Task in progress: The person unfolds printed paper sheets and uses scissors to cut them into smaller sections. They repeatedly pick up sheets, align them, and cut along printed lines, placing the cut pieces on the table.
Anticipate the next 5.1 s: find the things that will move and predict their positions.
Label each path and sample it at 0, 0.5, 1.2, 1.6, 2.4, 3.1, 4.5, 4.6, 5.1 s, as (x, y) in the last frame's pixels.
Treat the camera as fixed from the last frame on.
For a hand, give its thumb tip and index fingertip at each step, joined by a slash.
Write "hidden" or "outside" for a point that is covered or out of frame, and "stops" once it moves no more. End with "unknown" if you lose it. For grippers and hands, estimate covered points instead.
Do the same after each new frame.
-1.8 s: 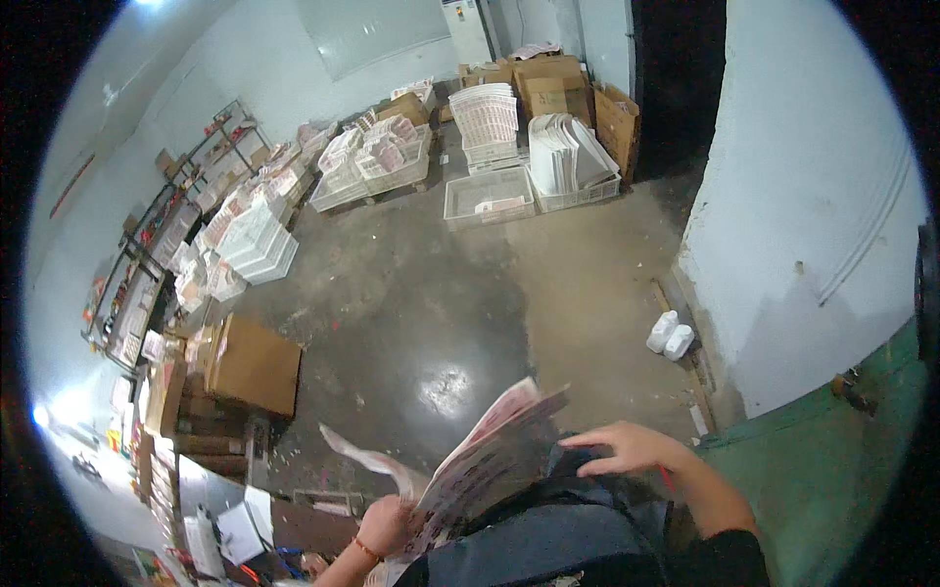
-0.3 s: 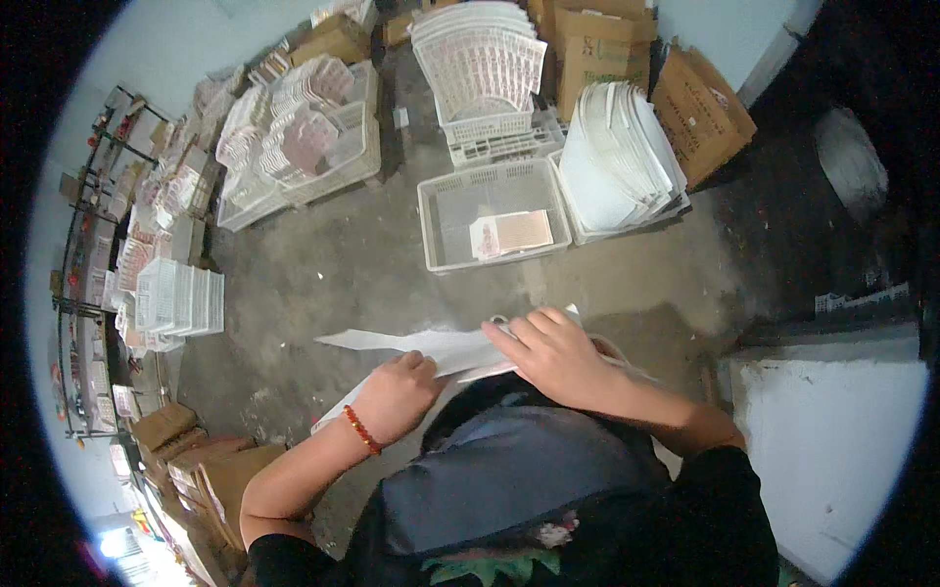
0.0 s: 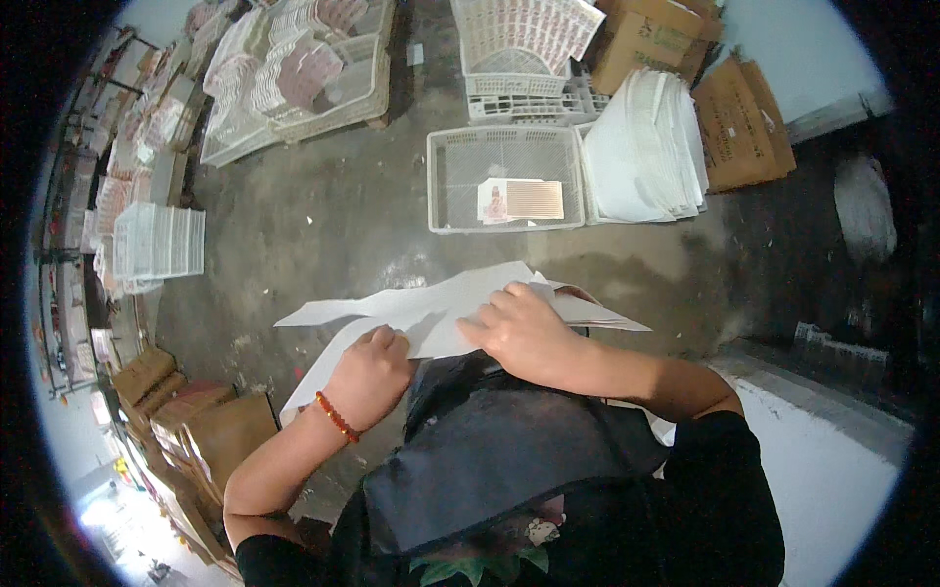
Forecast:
long pink printed sheets: (433, 313) (372, 335) (481, 463) (516, 544) (572, 586) outside outside outside (270, 581)
short pink printed sheet: hidden hidden hidden hidden hidden hidden outside outside (290, 580)
left hand: (406, 370)/(397, 364) (420, 365)/(409, 359) (497, 458)/(499, 459) (569, 529)/(572, 527) (605, 574)/(608, 574) outside outside outside outside
right hand: (489, 338)/(474, 326) (485, 331)/(470, 319) (455, 433)/(457, 428) (487, 576)/outside outside outside (280, 565)/(278, 560) (271, 567)/(268, 561) (260, 550)/(265, 547)

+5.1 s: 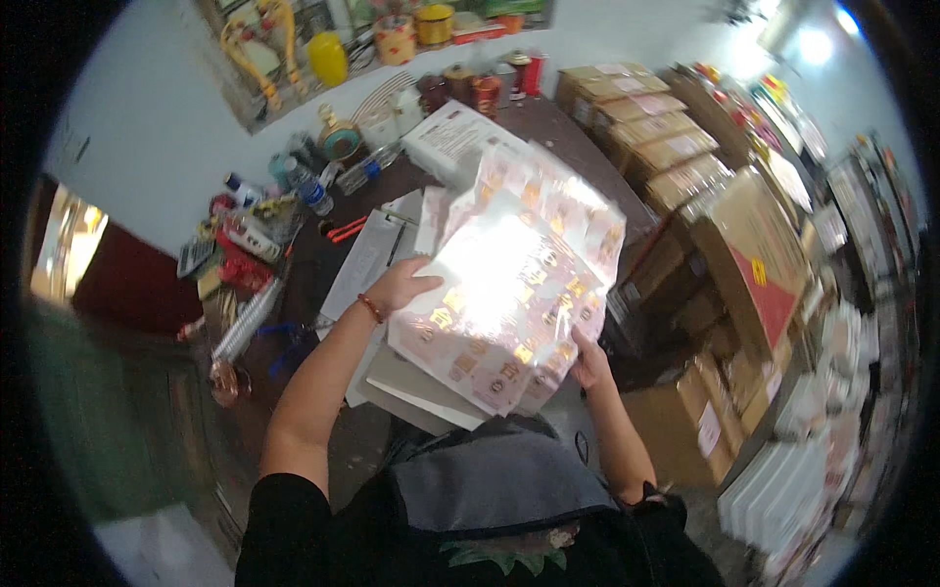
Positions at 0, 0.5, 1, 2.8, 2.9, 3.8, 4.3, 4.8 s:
long pink printed sheets: (536, 242) (556, 162) (511, 225) (373, 329) (371, 330) (317, 379) (352, 343) (363, 345)
short pink printed sheet: (492, 301) (575, 230) (499, 220) (388, 321) (386, 324) (387, 290) (478, 216) (631, 202)
left hand: (442, 281)/(445, 273) (492, 225)/(483, 215) (454, 229)/(445, 222) (300, 436)/(345, 410) (302, 439)/(347, 414) (285, 423)/(286, 425) (280, 422)/(264, 430) (297, 425)/(282, 440)
right hand: (576, 328)/(566, 319) (666, 238)/(652, 225) (561, 215)/(559, 211) (437, 352)/(436, 342) (435, 353)/(434, 342) (448, 323)/(448, 334) (520, 259)/(516, 259) (636, 234)/(631, 238)

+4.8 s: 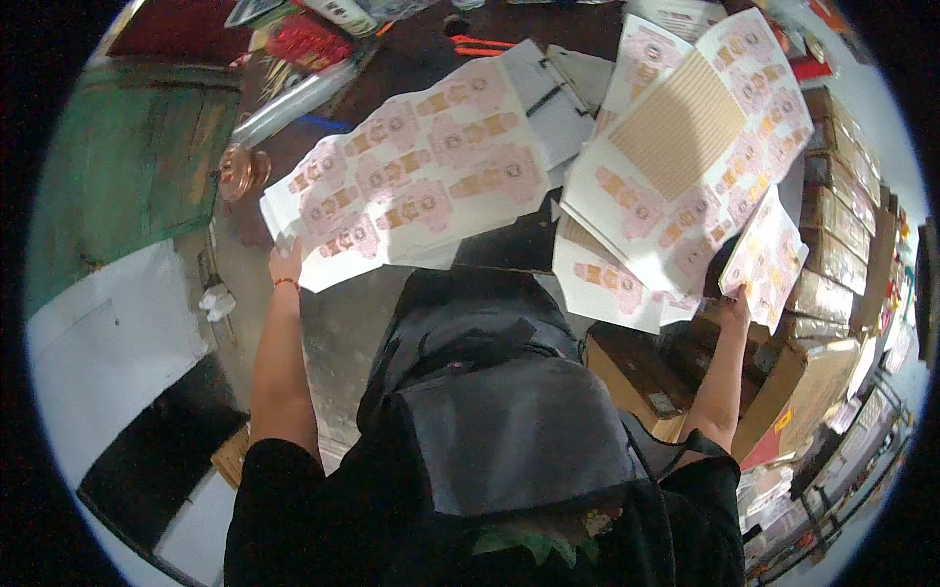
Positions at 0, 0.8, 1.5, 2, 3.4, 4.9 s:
long pink printed sheets: (411, 173) (394, 187) (386, 194) (348, 212) (363, 167) (329, 268)
left hand: (296, 240)/(275, 246) (310, 240)/(298, 245) (296, 250)/(298, 244) (258, 258)/(254, 242) (272, 212)/(272, 195) (244, 386)/(249, 376)
right hand: (743, 280)/(736, 276) (524, 155)/(550, 124) (501, 169)/(512, 159) (541, 179)/(532, 165) (546, 164)/(552, 146) (409, 196)/(418, 193)

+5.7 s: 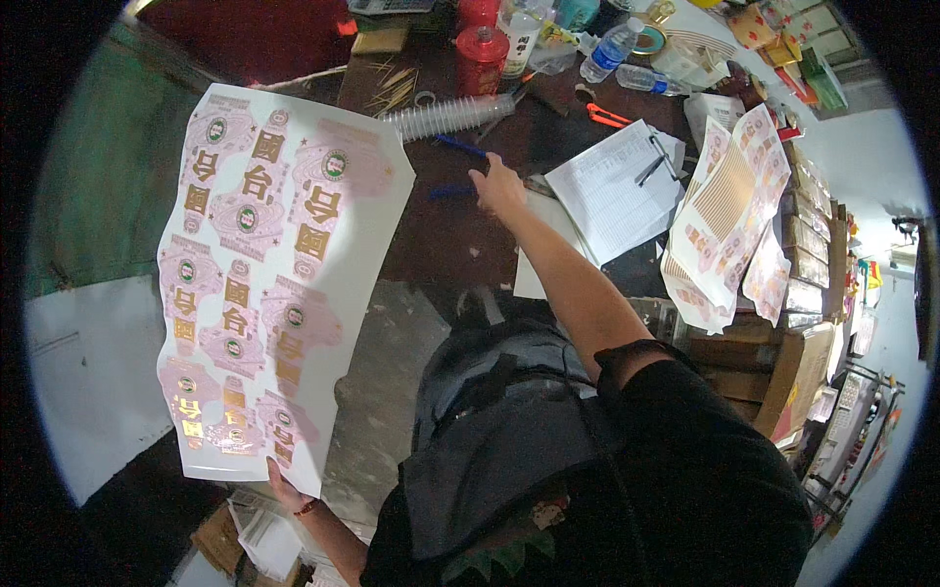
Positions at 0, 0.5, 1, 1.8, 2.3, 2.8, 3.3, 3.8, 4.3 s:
long pink printed sheets: (264, 279) (253, 257) (246, 240) (242, 247) (245, 255) (297, 237) (335, 241) (360, 234) (364, 246)
blue-handled scissors: (473, 164) (497, 220) (520, 282) (513, 294) (585, 352) (605, 362) (604, 420) (610, 443) (613, 445)
left hand: (266, 461)/(268, 437) (262, 452)/(264, 429) (259, 442)/(260, 415) (249, 443)/(252, 417) (251, 454)/(252, 427) (265, 464)/(248, 435) (255, 473)/(240, 442) (245, 468)/(230, 440) (247, 477)/(233, 451)
right hand: (476, 176)/(496, 151) (467, 218)/(465, 214) (509, 314)/(504, 304) (529, 313)/(533, 278) (584, 387)/(563, 360) (609, 402)/(587, 353) (596, 446)/(573, 395) (593, 462)/(568, 417) (596, 457)/(575, 426)

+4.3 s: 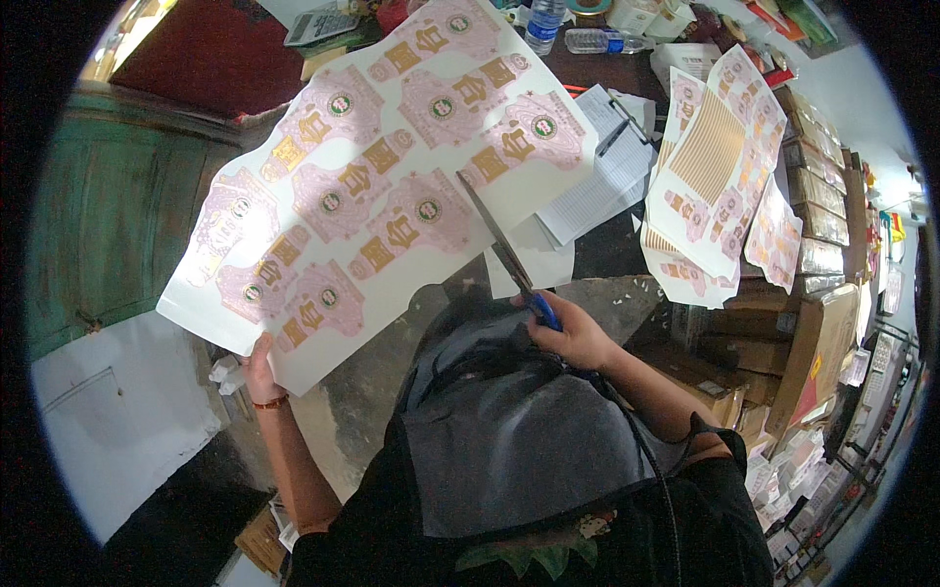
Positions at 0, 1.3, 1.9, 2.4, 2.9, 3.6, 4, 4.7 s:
long pink printed sheets: (379, 183) (392, 189) (393, 185) (413, 202) (410, 202) (417, 239) (416, 243) (407, 254)
blue-handled scissors: (524, 286) (533, 264) (539, 268) (547, 261) (544, 266) (546, 248) (542, 255) (539, 253)
left hand: (262, 336)/(260, 321) (263, 338)/(257, 325) (266, 337)/(262, 323) (270, 340)/(266, 325) (276, 342)/(271, 331) (300, 351)/(298, 332) (302, 353)/(302, 332) (310, 354)/(315, 337)
right hand: (536, 333)/(517, 304) (539, 305)/(526, 291) (542, 303)/(533, 290) (541, 295)/(543, 301) (540, 294)/(538, 290) (540, 284)/(523, 269) (531, 288)/(517, 264) (530, 282)/(515, 263)

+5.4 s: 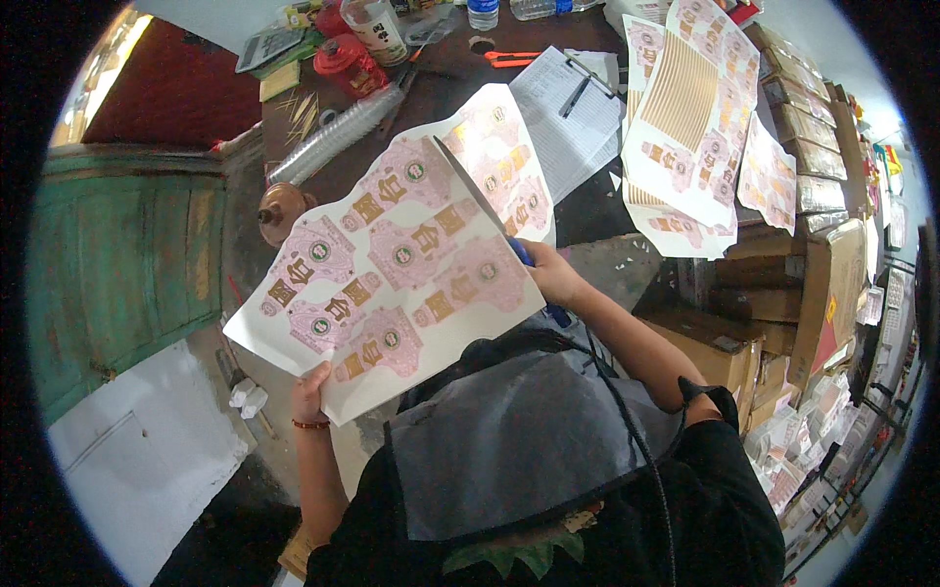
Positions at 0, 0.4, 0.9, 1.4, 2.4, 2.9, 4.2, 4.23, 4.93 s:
long pink printed sheets: (397, 271) (396, 274) (390, 274) (392, 274) (333, 220) (307, 171) (315, 179) (315, 178) (325, 177)
blue-handled scissors: (510, 241) (507, 240) (489, 222) (480, 214) (573, 233) (499, 277) (473, 258) (471, 259) (473, 244)
left hand: (325, 365)/(325, 351) (327, 366)/(329, 351) (328, 360)/(336, 354) (333, 360)/(335, 346) (303, 331)/(302, 317) (275, 282)/(265, 266) (281, 282)/(269, 260) stops
right hand: (498, 268)/(490, 253) (496, 265)/(490, 254) (476, 244)/(473, 240) (466, 239)/(467, 232) (580, 276)/(571, 267) (508, 323)/(490, 294) (484, 294)/(475, 282) (482, 291)/(473, 280) (478, 273)/(471, 269)

